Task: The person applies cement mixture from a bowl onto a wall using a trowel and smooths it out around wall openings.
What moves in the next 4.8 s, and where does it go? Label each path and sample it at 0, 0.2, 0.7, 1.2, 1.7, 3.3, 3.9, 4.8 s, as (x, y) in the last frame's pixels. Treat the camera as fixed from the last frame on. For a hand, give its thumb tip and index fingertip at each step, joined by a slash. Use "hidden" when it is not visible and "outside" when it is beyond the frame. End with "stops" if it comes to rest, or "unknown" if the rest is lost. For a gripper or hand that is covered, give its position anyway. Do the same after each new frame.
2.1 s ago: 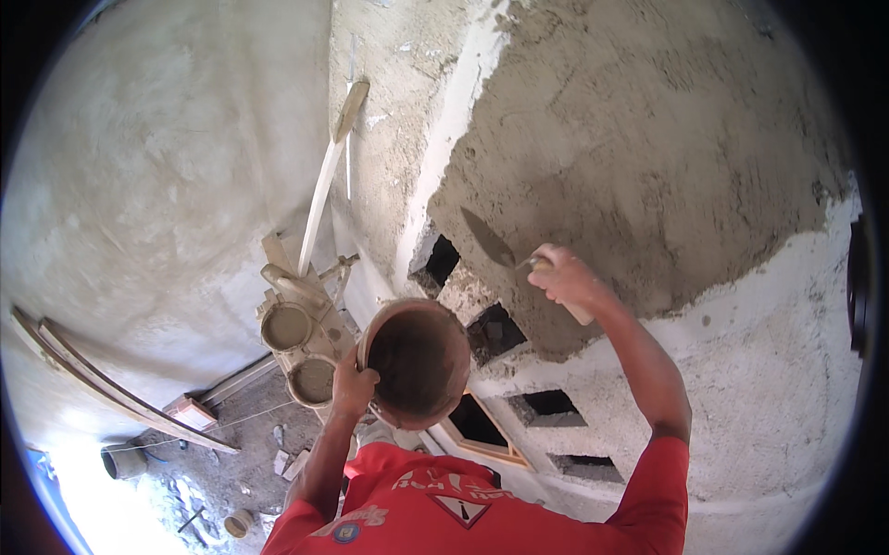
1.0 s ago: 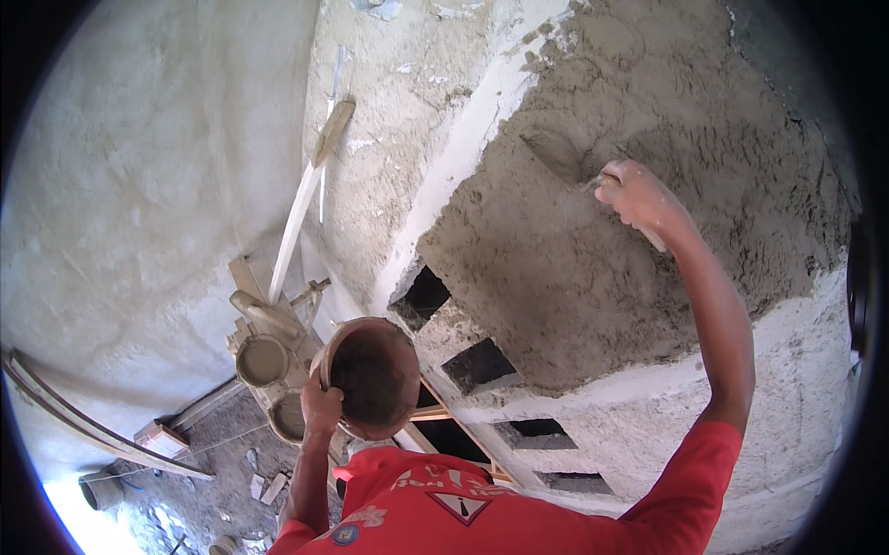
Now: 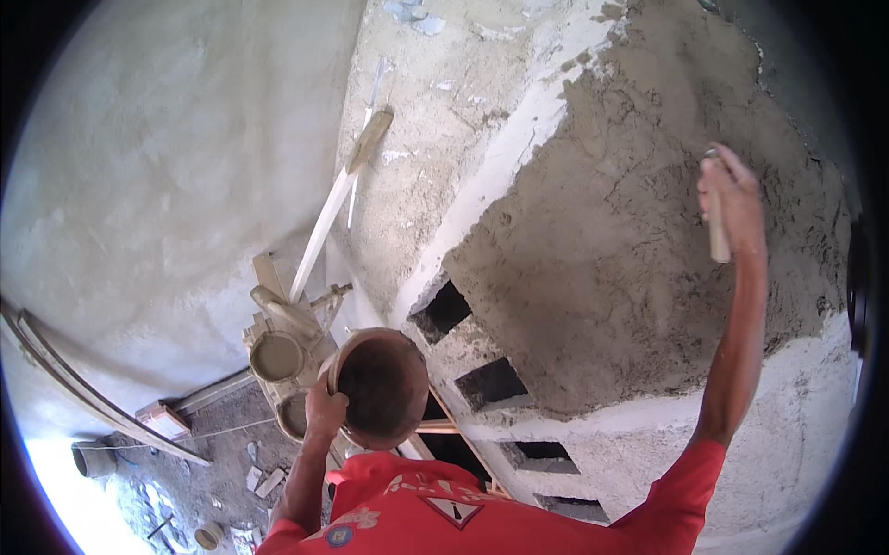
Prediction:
reddish mortar bucket: (378, 388) (370, 388) (369, 382) (363, 383) (367, 381) (434, 370) (448, 349) (380, 358)
wooden-handled trowel: (713, 160) (671, 196) (558, 175) (612, 102) (639, 71) (435, 401) (471, 376) (558, 231)
left hand: (344, 397)/(338, 369) (335, 402)/(327, 372) (336, 397)/(329, 367) (332, 398)/(323, 369) (335, 394)/(328, 363) (402, 367)/(404, 338) (404, 347)/(410, 314) (342, 366)/(339, 332)
right hand: (701, 166)/(706, 153) (661, 209)/(662, 185) (574, 182)/(576, 176) (633, 99)/(643, 101) (670, 84)/(670, 53) (447, 413)/(447, 398) (485, 394)/(491, 378) (586, 240)/(586, 229)

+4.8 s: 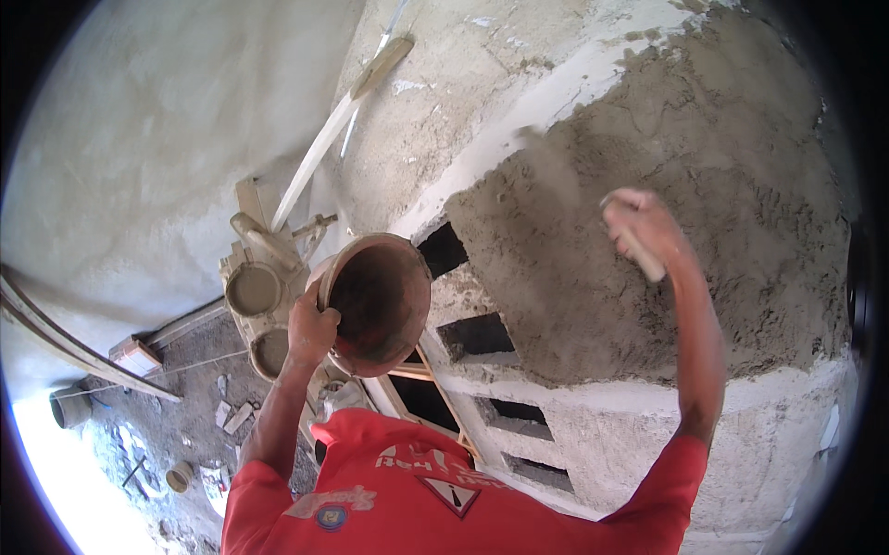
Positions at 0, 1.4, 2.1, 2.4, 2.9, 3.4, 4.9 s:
reddish mortar bucket: (374, 305) (345, 325) (356, 323) (349, 327) (354, 331) (350, 326) (400, 345)
wooden-handled trowel: (590, 198) (627, 176) (595, 174) (710, 145) (566, 156) (655, 192) (487, 345)
left hand: (331, 313)/(329, 274) (308, 340)/(300, 307) (311, 333)/(305, 299) (309, 338)/(303, 308) (315, 341)/(307, 311) (313, 339)/(307, 305) (367, 351)/(368, 314)
right hand: (621, 215)/(617, 202) (637, 197)/(644, 179) (600, 218)/(589, 191) (693, 168)/(691, 148) (577, 178)/(587, 167) (672, 220)/(678, 204) (516, 365)/(511, 350)

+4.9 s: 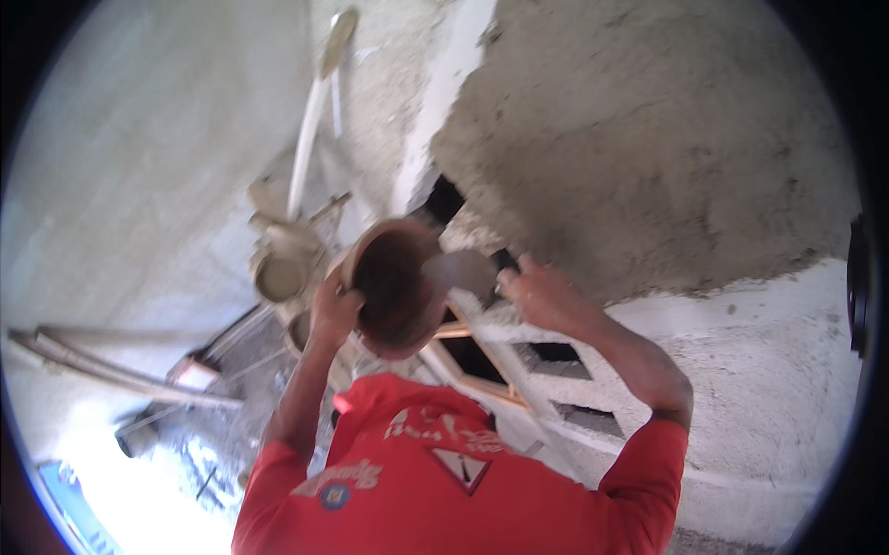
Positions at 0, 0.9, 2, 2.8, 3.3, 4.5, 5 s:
reddish mortar bucket: (393, 287) (491, 328) (495, 342) (459, 350) (446, 342) (427, 334) (451, 322)
wooden-handled trowel: (479, 275) (484, 341) (497, 353) (623, 356) (807, 225) (491, 326) (475, 318)
left hand: (359, 296)/(358, 262) (448, 326)/(455, 285) (456, 350)/(453, 304) (412, 330)/(406, 281) (406, 361)/(397, 317) (385, 356)/(380, 311) (402, 341)/(402, 291)
right hand: (513, 292)/(508, 278) (524, 353)/(511, 339) (511, 375)/(513, 354) (648, 382)/(657, 323) (798, 227)/(790, 210) (535, 357)/(522, 324) (497, 341)/(487, 312)

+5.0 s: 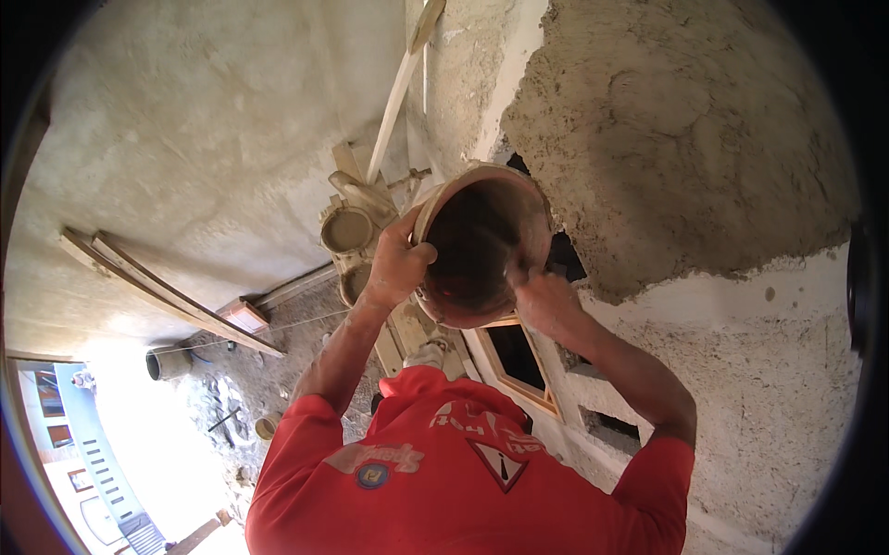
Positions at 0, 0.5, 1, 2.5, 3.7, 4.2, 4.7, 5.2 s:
reddish mortar bucket: (481, 246) (509, 258) (511, 270) (534, 257) (490, 255) (517, 251) (510, 234) (513, 188)
wooden-handled trowel: (510, 261) (528, 246) (561, 264) (543, 295) hidden (568, 293) (530, 263) (543, 194)
left hand: (431, 253)/(441, 209) (455, 265)/(470, 219) (467, 259)/(479, 210) (493, 265)/(493, 226) (445, 260)/(447, 216) (468, 267)/(472, 223) (473, 278)/(456, 225) (443, 223)/(451, 179)
right hand: (528, 289)/(522, 258) (548, 287)/(537, 251) (590, 295)/(568, 264) (550, 313)/(553, 295) (842, 223)/(844, 212) (609, 330)/(608, 303) (527, 290)/(523, 271) (558, 246)/(557, 202)

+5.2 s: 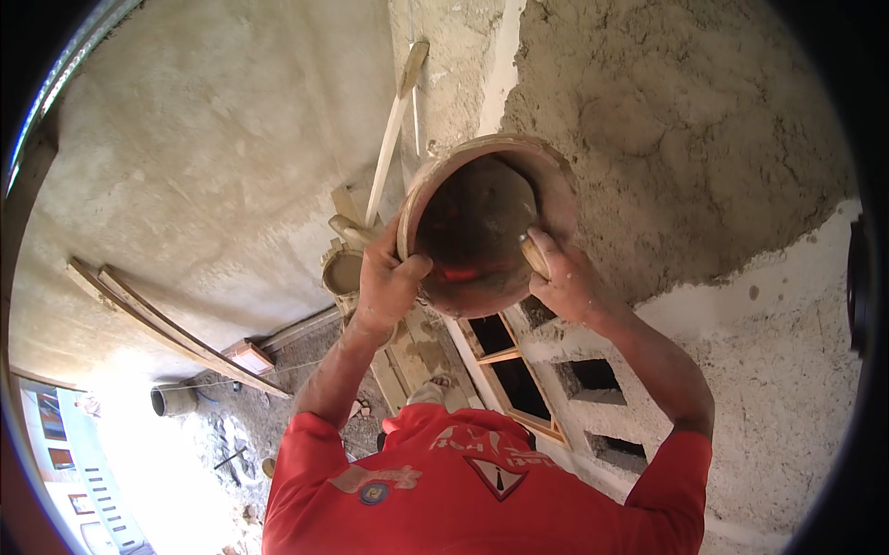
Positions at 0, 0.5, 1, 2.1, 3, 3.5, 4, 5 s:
reddish mortar bucket: (488, 226) (499, 265) (517, 275) (526, 261) (466, 218) (462, 239) (464, 271) (466, 283)
wooden-handled trowel: (521, 229) (543, 252) (571, 274) (530, 303) (602, 188) hidden (582, 213) (721, 167)
left hand: (425, 263)/(431, 222) (437, 274)/(448, 230) (459, 284)/(467, 235) (483, 276)/(480, 226) (419, 236)/(414, 190) (416, 267)/(417, 226) (420, 292)/(423, 256) (426, 299)/(431, 266)
right hand: (538, 276)/(535, 235) (576, 290)/(557, 256) (602, 302)/(593, 268) (545, 330)/(547, 307) (686, 231)/(668, 152) (818, 124)/(818, 118) (617, 248)/(625, 229) (740, 192)/(749, 178)

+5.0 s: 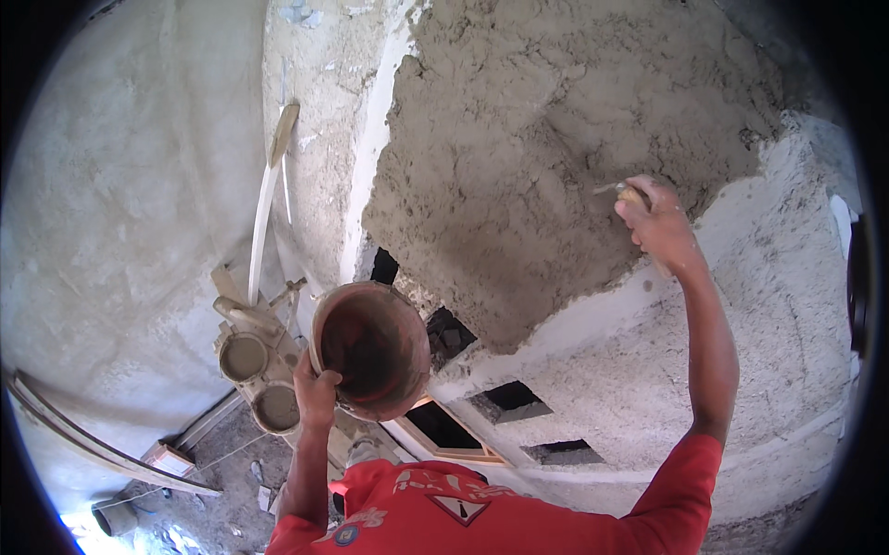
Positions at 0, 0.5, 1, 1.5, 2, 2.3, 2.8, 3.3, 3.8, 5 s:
reddish mortar bucket: (371, 351) (378, 351) (357, 361) (336, 338) (357, 308) (362, 303) (395, 304) (410, 292) (396, 282) (411, 293)
wooden-handled trowel: (597, 190) (608, 124) (483, 42) (517, 287) (401, 285) (398, 296) (429, 318) (436, 287) (435, 276) (461, 275)
left hand: (337, 376)/(332, 342) (341, 378)/(335, 342) (326, 391)/(316, 356) (313, 384)/(294, 350) (327, 354)/(300, 312) (333, 350)/(310, 300) (356, 342)/(338, 293) (386, 331)/(372, 280) (343, 322)/(332, 268) (358, 334)/(348, 275)
right hand: (619, 208)/(625, 192) (668, 178)/(671, 138) (563, 84)/(537, 71) (517, 288)/(509, 282) (435, 315)/(422, 293) (423, 325)/(421, 322) (453, 340)/(441, 321) (451, 320)/(453, 314) (469, 311)/(461, 296) (507, 308)/(490, 279)

